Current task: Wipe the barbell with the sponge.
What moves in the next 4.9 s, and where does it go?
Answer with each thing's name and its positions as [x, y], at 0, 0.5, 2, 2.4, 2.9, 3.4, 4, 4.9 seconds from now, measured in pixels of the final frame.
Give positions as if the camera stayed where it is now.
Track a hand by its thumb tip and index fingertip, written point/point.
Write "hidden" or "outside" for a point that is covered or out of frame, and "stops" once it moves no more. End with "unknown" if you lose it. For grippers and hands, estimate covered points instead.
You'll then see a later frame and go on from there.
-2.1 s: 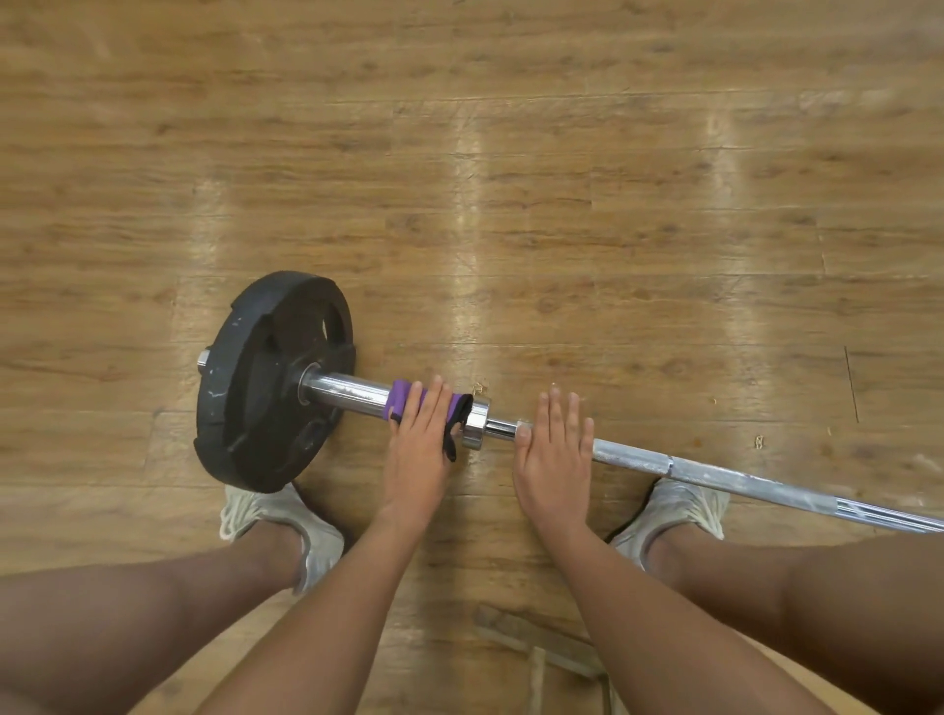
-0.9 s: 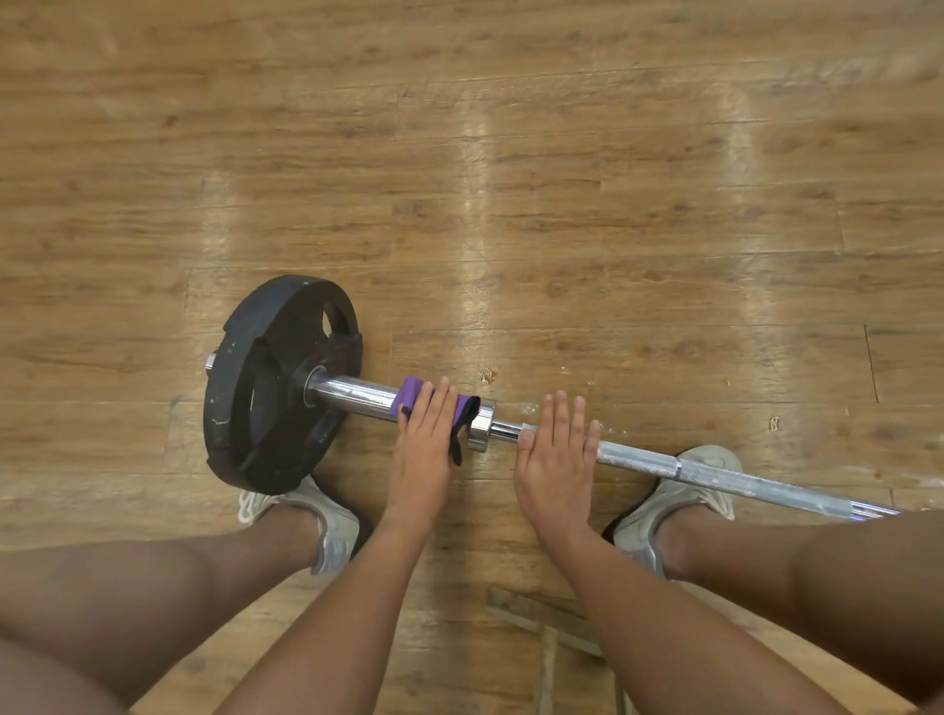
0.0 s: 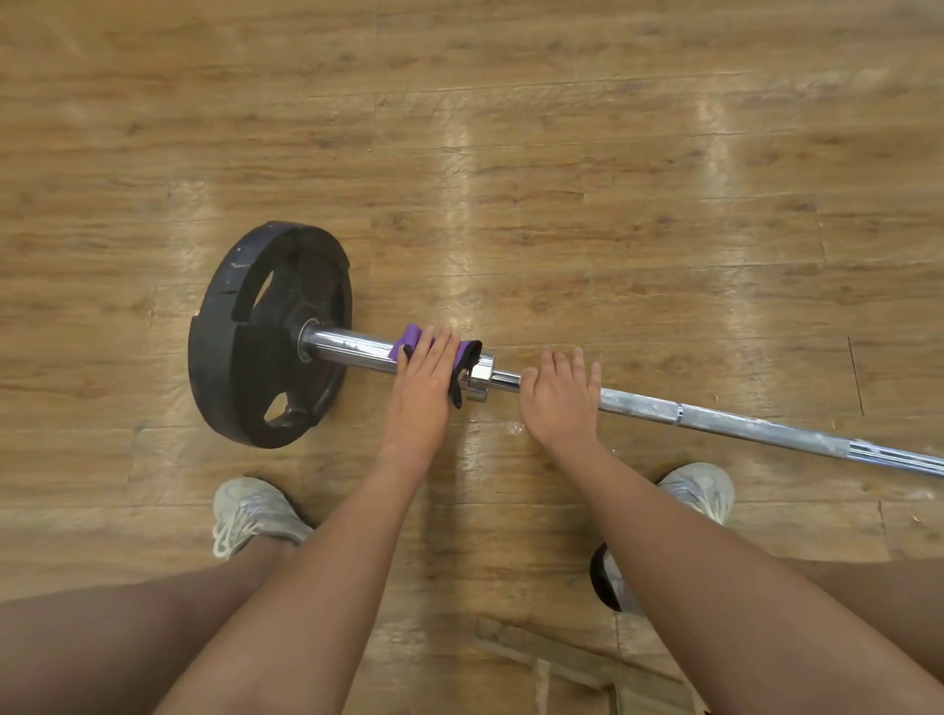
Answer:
barbell with black weight plate: [637, 405] [645, 367] [641, 350] [644, 354] [641, 344] [644, 323] [646, 313] [650, 288]
purple and black sponge: [438, 354] [446, 330] [535, 320] [536, 330] [535, 312] [541, 286] [544, 281] [551, 250]
left hand: [438, 389]/[448, 330] [448, 369]/[458, 310] [528, 339]/[546, 291] [536, 354]/[538, 304] [534, 338]/[536, 287] [543, 308]/[547, 263] [546, 308]/[552, 263] [573, 255]/[567, 236]
right hand: [535, 370]/[550, 350] [543, 330]/[553, 309] [715, 389]/[734, 343] [707, 380]/[722, 346] [708, 350]/[727, 330] [709, 325]/[727, 307] [712, 313]/[728, 295] [717, 283]/[733, 269]

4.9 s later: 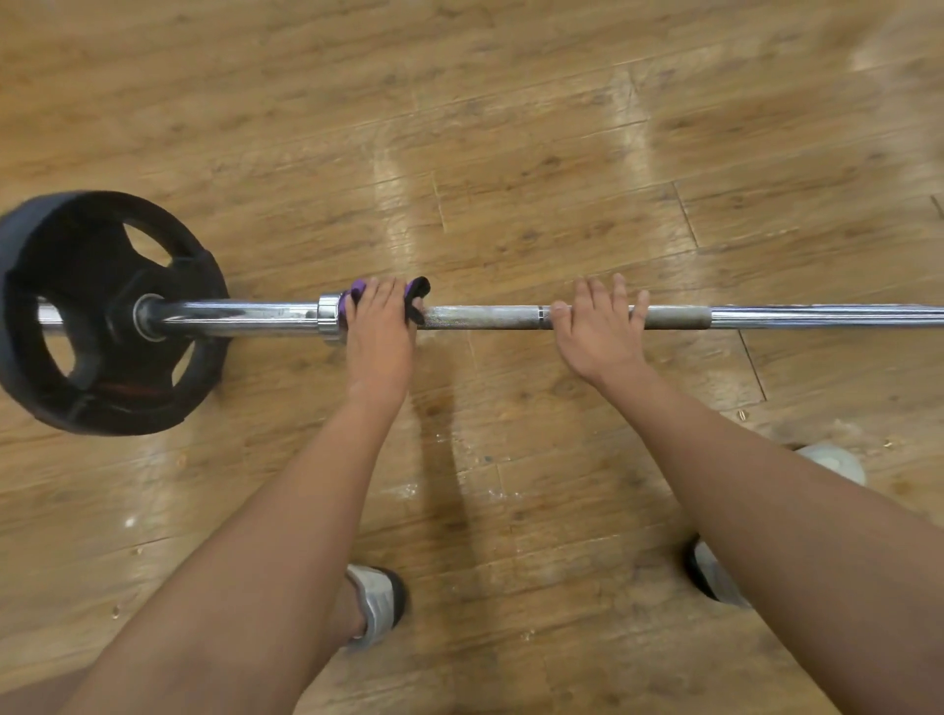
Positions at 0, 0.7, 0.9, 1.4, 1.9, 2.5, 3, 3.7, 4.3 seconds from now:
barbell with black weight plate: [504, 317] [503, 338] [503, 351] [504, 389] [504, 410] [504, 418] [506, 447] [507, 494] [507, 494]
purple and black sponge: [385, 299] [386, 317] [383, 342] [386, 377] [387, 403] [379, 405] [397, 441] [391, 482] [378, 467]
left hand: [407, 301]/[402, 280] [403, 324]/[391, 293] [403, 356]/[390, 322] [411, 391]/[398, 351] [398, 431]/[393, 386] [389, 426]/[380, 379] [408, 467]/[404, 414] [398, 510]/[392, 453] [375, 497]/[372, 440]
right hand: [564, 301]/[586, 280] [564, 327]/[588, 299] [563, 342]/[588, 312] [565, 386]/[591, 353] [566, 412]/[593, 376] [566, 425]/[593, 391] [568, 456]/[598, 417] [571, 507]/[605, 464] [570, 509]/[604, 464]

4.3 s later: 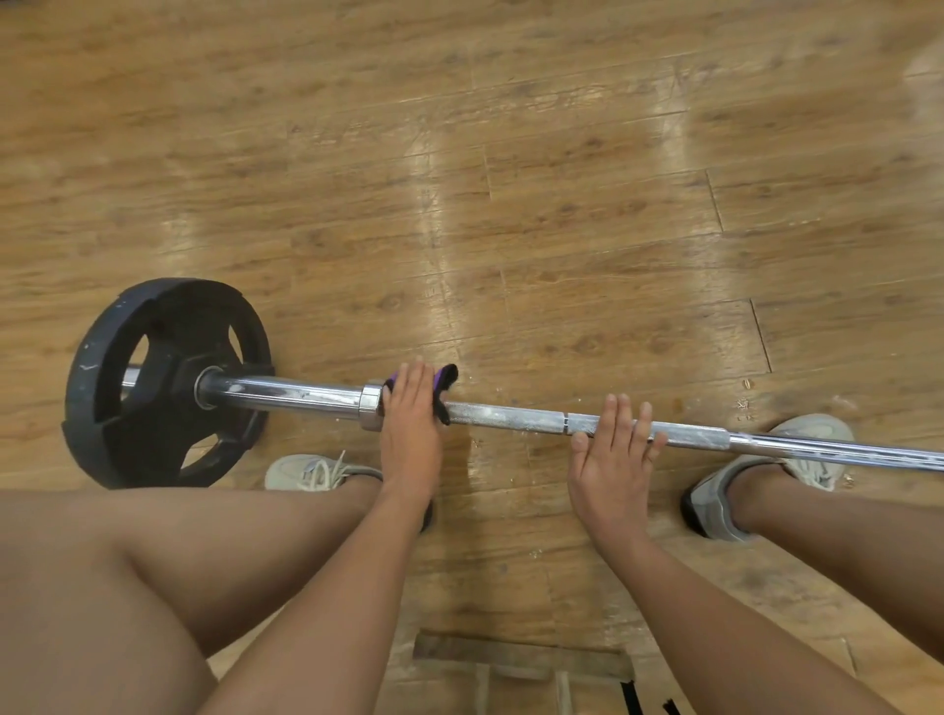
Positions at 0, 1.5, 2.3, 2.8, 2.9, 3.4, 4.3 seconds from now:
barbell with black weight plate: [531, 420] [536, 341] [537, 316] [540, 333] [538, 337] [538, 371] [539, 378]
purple and black sponge: [425, 385] [444, 330] [452, 303] [467, 318] [465, 321] [473, 357] [476, 362]
left hand: [421, 410]/[422, 361] [447, 363]/[442, 309] [462, 333]/[453, 287] [473, 342]/[472, 294] [465, 343]/[465, 296] [473, 388]/[483, 333] [508, 358]/[497, 367]
right hand: [585, 434]/[618, 401] [590, 341]/[612, 316] [592, 311]/[612, 292] [589, 330]/[613, 309] [590, 336]/[612, 316] [586, 373]/[611, 346] [587, 382]/[611, 355]

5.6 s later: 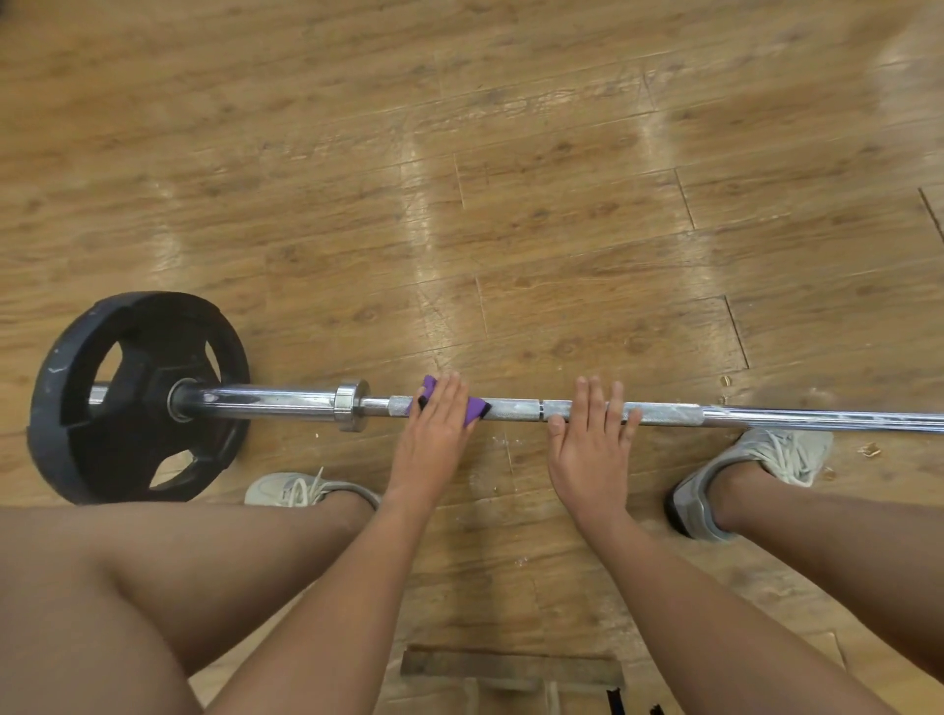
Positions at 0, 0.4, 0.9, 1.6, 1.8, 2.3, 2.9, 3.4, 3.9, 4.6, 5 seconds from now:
barbell with black weight plate: [513, 408] [515, 421] [513, 418] [516, 408] [512, 405] [511, 392] [513, 361] [509, 351] [508, 382] [510, 383] [511, 358]
purple and black sponge: [451, 401] [454, 414] [447, 407] [457, 403] [444, 392] [422, 378] [433, 349] [430, 336] [429, 372] [441, 369] [451, 353]
left hand: [466, 422]/[451, 387] [473, 435]/[457, 407] [476, 420]/[463, 393] [476, 426]/[464, 387] [468, 405]/[451, 373] [452, 391]/[432, 362] [434, 375]/[464, 332] [445, 354]/[455, 329] [426, 406]/[455, 352] [450, 404]/[467, 360] [471, 375]/[474, 342]
right hand: [561, 415]/[589, 382] [562, 429]/[591, 395] [562, 425]/[591, 392] [562, 414]/[591, 381] [562, 411]/[590, 378] [562, 397]/[586, 365] [561, 361]/[581, 335] [561, 348]/[576, 327] [562, 381]/[579, 356] [560, 385]/[581, 358] [559, 357]/[578, 335]

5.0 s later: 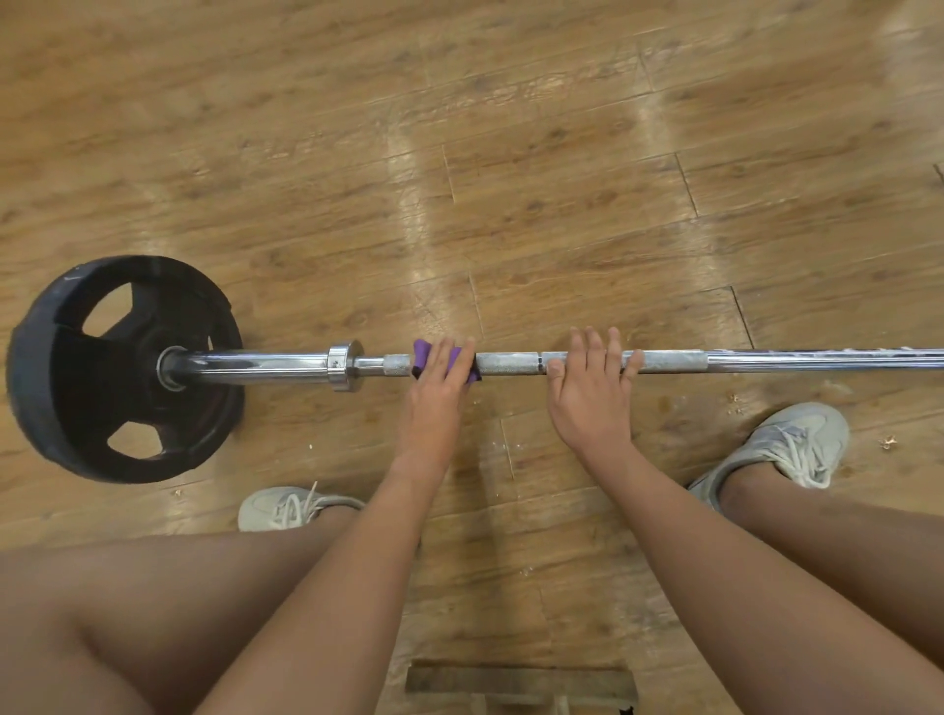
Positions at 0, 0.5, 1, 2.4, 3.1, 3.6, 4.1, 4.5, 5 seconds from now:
barbell with black weight plate: [507, 363] [506, 342] [506, 341] [508, 327] [513, 375] [514, 400] [520, 413] [518, 422] [517, 445]
purple and black sponge: [444, 360] [429, 334] [420, 326] [443, 327] [457, 363] [461, 377] [471, 397] [462, 420] [455, 436]
left hand: [466, 382]/[468, 347] [446, 367]/[454, 322] [440, 334]/[434, 303] [453, 360]/[465, 307] [474, 388]/[479, 342] [473, 389]/[481, 363] [479, 412]/[490, 373] [473, 450]/[485, 403] [469, 467]/[478, 418]
right hand: [558, 360]/[578, 335] [559, 334]/[578, 310] [559, 332]/[576, 308] [558, 318]/[577, 295] [560, 375]/[585, 341] [561, 402]/[588, 366] [560, 417]/[587, 381] [563, 433]/[588, 394] [566, 460]/[591, 418]

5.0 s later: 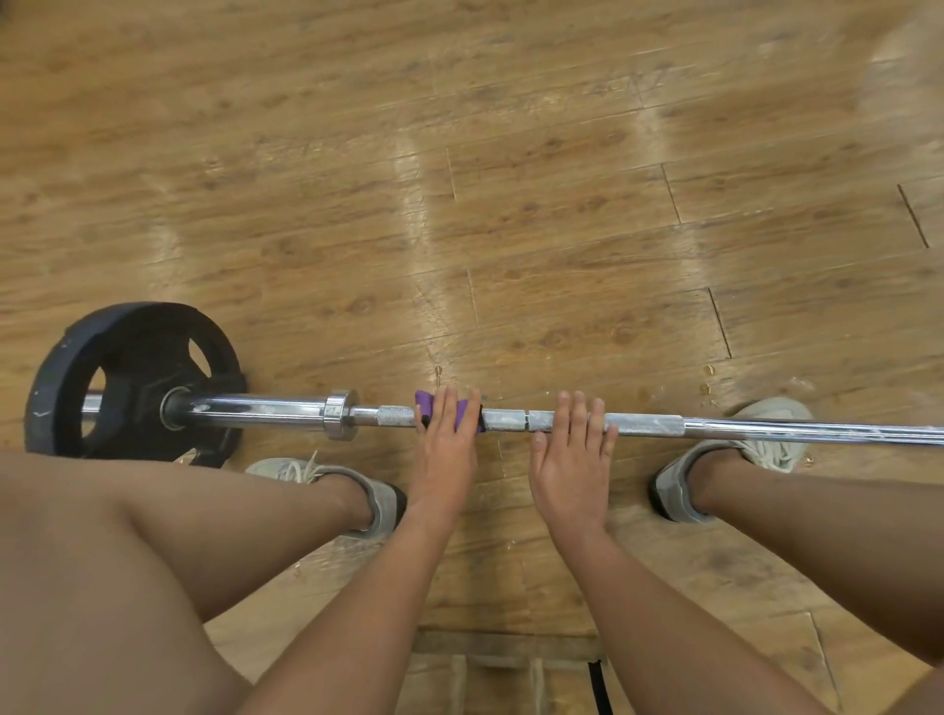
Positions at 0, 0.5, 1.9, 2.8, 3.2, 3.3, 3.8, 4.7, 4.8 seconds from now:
barbell with black weight plate: [503, 420] [514, 438] [505, 378] [513, 338] [522, 333] [521, 333] [525, 332] [546, 317] [548, 316]
purple and black sponge: [447, 410] [470, 425] [450, 367] [466, 325] [480, 320] [475, 320] [485, 321] [503, 319] [503, 319]
left hand: [459, 439]/[469, 394] [470, 452]/[492, 402] [458, 392]/[472, 354] [480, 344]/[483, 310] [492, 340]/[498, 307] [488, 337]/[491, 304] [500, 334]/[500, 299] [493, 357]/[527, 302] [492, 360]/[528, 305]
right hand: [547, 434]/[572, 398] [542, 457]/[571, 419] [541, 380]/[568, 349] [641, 337]/[663, 321] [641, 330]/[667, 314] [641, 330]/[666, 314] [641, 327]/[669, 310] [638, 308]/[667, 289] [638, 307]/[667, 288]

